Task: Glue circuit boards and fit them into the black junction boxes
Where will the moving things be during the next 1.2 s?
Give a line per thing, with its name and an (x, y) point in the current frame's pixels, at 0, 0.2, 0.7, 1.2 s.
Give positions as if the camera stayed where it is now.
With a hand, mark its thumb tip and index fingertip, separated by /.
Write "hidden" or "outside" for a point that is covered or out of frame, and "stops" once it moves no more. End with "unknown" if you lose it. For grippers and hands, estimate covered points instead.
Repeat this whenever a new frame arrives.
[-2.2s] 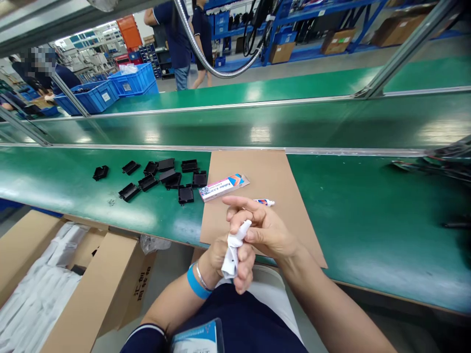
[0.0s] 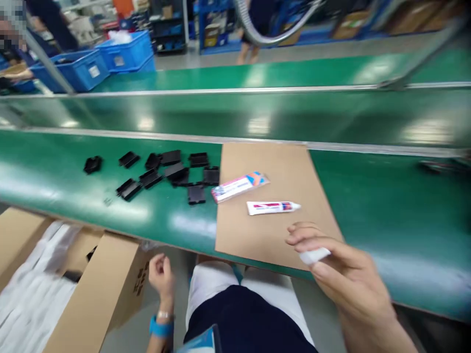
white nozzle cap: (314, 256) (366, 235) (370, 215) (344, 242)
full white glue tube with red and blue label: (272, 207) (272, 207) (298, 223) (289, 257)
right hand: (309, 262)/(298, 252) (356, 241)/(348, 233) (372, 224)/(349, 212) (358, 256)/(323, 241)

